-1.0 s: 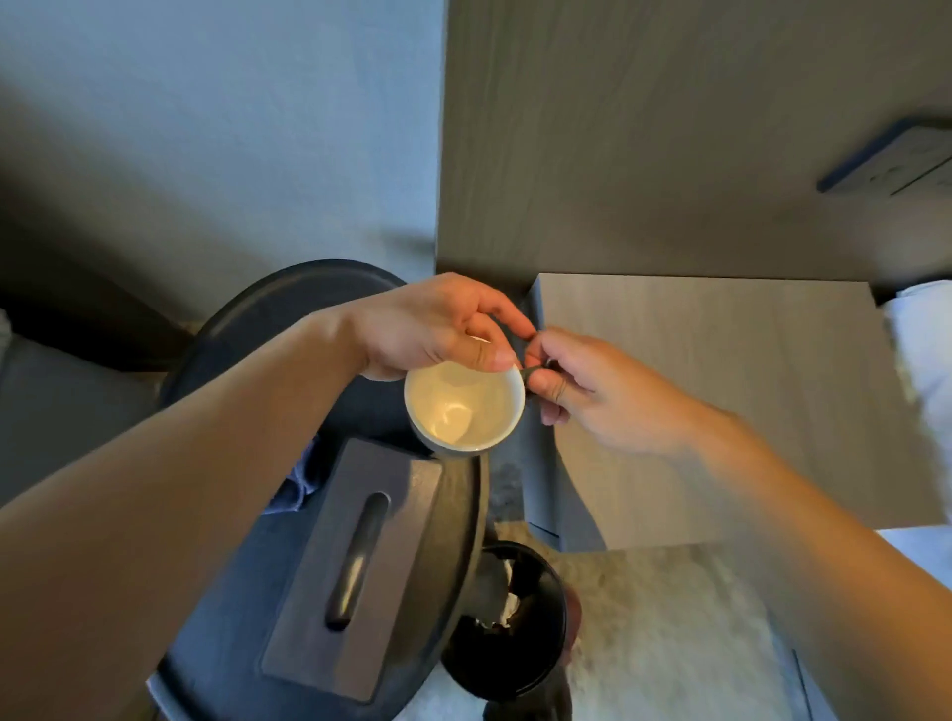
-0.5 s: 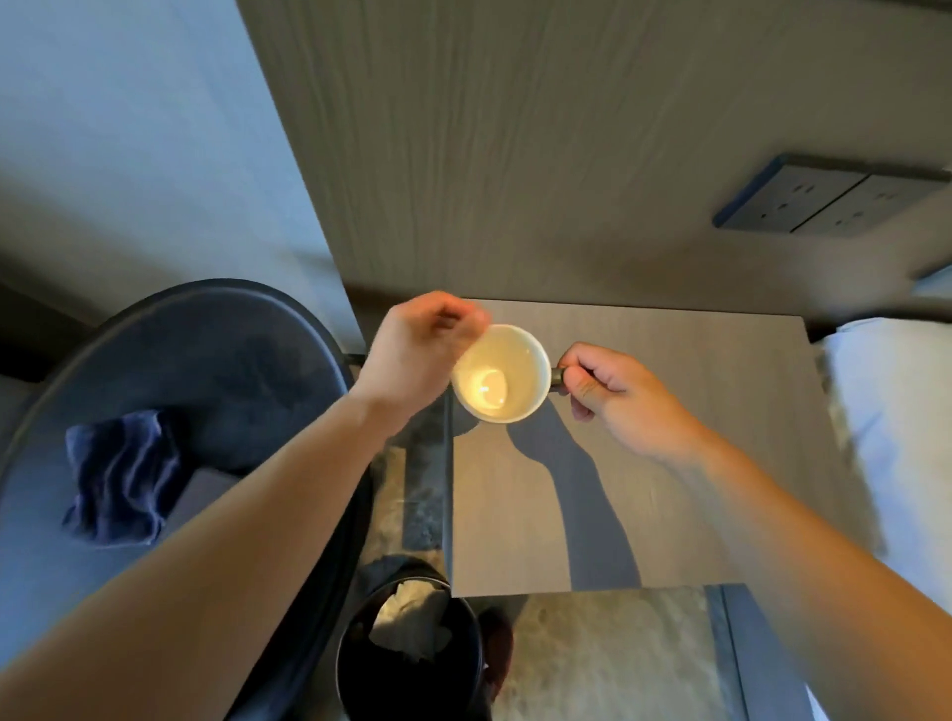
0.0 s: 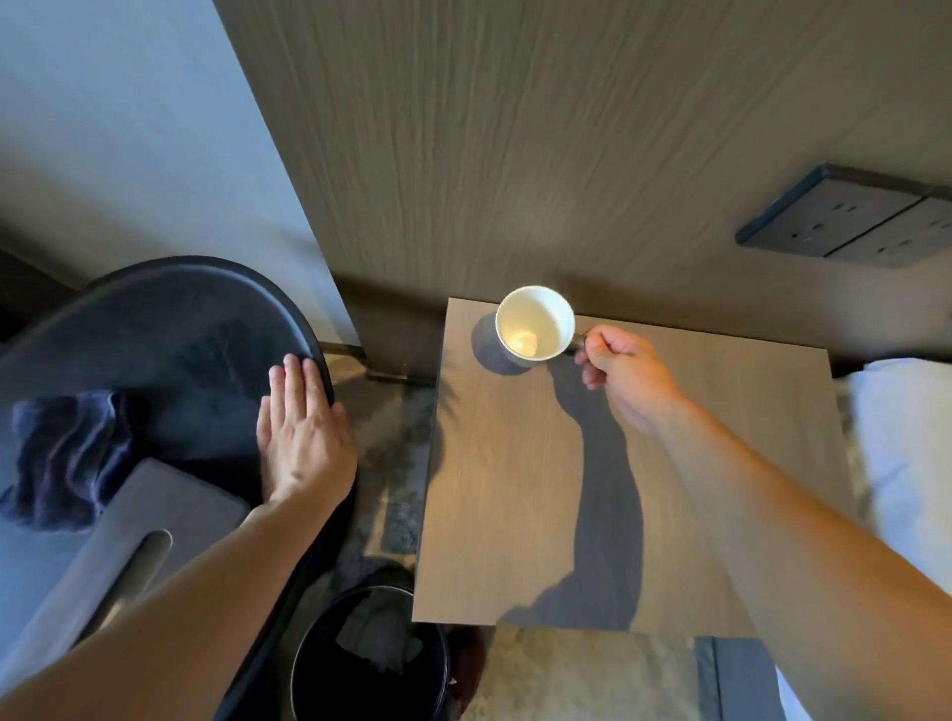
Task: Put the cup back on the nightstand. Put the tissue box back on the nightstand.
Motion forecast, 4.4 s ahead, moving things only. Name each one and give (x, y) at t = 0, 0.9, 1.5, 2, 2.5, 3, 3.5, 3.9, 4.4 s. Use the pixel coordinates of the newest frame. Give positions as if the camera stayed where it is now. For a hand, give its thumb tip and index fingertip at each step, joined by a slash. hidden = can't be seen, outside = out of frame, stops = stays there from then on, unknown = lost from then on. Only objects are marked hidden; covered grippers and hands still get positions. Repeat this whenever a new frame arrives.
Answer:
gray mug with white interior: (534, 327) (535, 308) stops
dark wooden tissue box: (126, 583) (126, 583) (126, 583) (126, 583) outside (31, 694) (483, 544) (759, 468) (797, 389)
left hand: (333, 402)/(298, 361) (333, 404)/(299, 364) (309, 473)/(297, 426) outside outside (119, 707)/outside (422, 585)/(342, 485) (658, 509)/(612, 420) (708, 419)/(671, 346)
right hand: (593, 343)/(583, 362) (592, 316)/(573, 321) (483, 420)/(484, 395) (204, 613)/(213, 468) (189, 604)/(206, 464) (216, 656)/(318, 495) (537, 568)/(590, 480) (764, 509)/(806, 444) (790, 427)/(823, 387)

